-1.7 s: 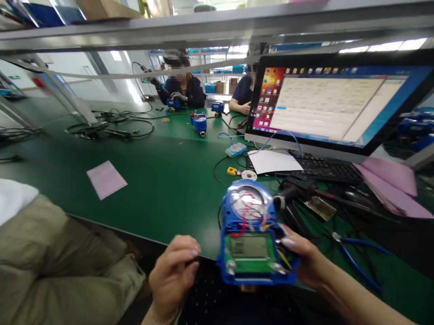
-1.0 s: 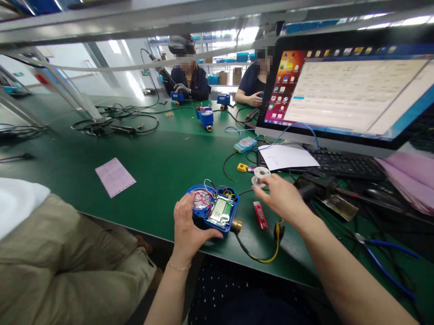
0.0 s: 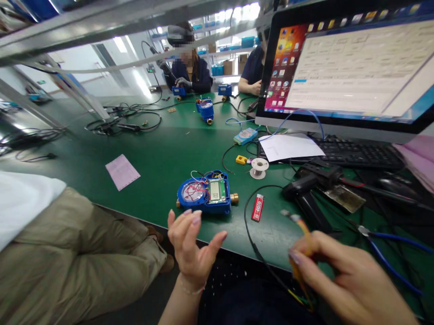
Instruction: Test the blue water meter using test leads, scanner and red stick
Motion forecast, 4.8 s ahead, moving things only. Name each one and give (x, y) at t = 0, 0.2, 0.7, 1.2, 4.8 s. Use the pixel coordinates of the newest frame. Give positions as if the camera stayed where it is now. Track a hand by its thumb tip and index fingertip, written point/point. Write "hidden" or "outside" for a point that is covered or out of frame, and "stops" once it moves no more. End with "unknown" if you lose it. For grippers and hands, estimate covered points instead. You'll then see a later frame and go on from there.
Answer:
test leads with yellow and green clips: (302, 275) (248, 250) (217, 250) (222, 244) hidden
black computer mouse: (397, 189) (397, 189) hidden hidden (389, 194)
left hand: (220, 228)/(198, 218) (230, 238)/(236, 237) (207, 210)/(209, 208) (214, 208)/(215, 206) unknown
right hand: (284, 255)/(295, 274) (250, 256)/(259, 274) (219, 263)/(214, 242) (266, 249)/(259, 242) (387, 197)/(390, 187)

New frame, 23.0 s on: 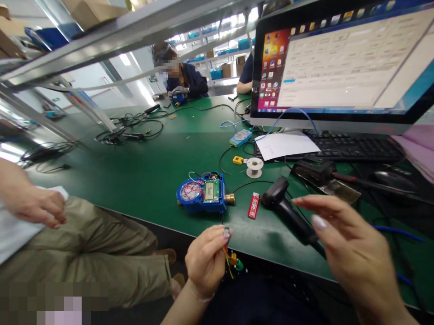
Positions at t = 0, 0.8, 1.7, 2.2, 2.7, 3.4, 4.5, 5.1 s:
blue water meter with open case: (203, 193) (203, 193) (203, 193) (199, 201) (200, 216) (198, 221) (204, 217) (200, 212)
test leads with yellow and green clips: (234, 261) (251, 229) stops
red stick lighter: (254, 206) (254, 206) (254, 206) (254, 206) (254, 206) (254, 206) (248, 186) (208, 238)
left hand: (223, 241)/(227, 239) (200, 208)/(190, 193) (196, 177)/(193, 180) (188, 194)/(189, 198) (186, 208)/(189, 212) (190, 216)/(190, 220) (192, 219)/(193, 219) (191, 216)/(193, 216)
right hand: (314, 218)/(302, 204) (259, 212)/(257, 204) (261, 198)/(263, 199) (200, 189)/(197, 189) (202, 205)/(204, 205) (198, 214)/(197, 213) (242, 192)/(249, 187) (206, 216)/(195, 245)

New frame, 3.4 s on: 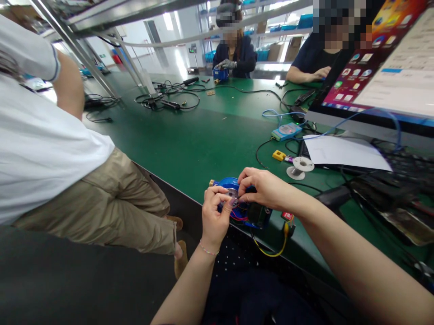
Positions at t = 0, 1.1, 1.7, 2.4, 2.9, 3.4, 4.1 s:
blue water meter with open case: (241, 206) (246, 204) (244, 198) (251, 199) stops
red stick lighter: (288, 216) (287, 185) (250, 226) (239, 220) (237, 212) stops
right hand: (241, 199)/(240, 198) (281, 190)/(289, 187) (252, 204)/(244, 230) (241, 205)/(241, 219) (238, 203)/(240, 215) (240, 201)/(242, 214) (236, 204)/(241, 219)

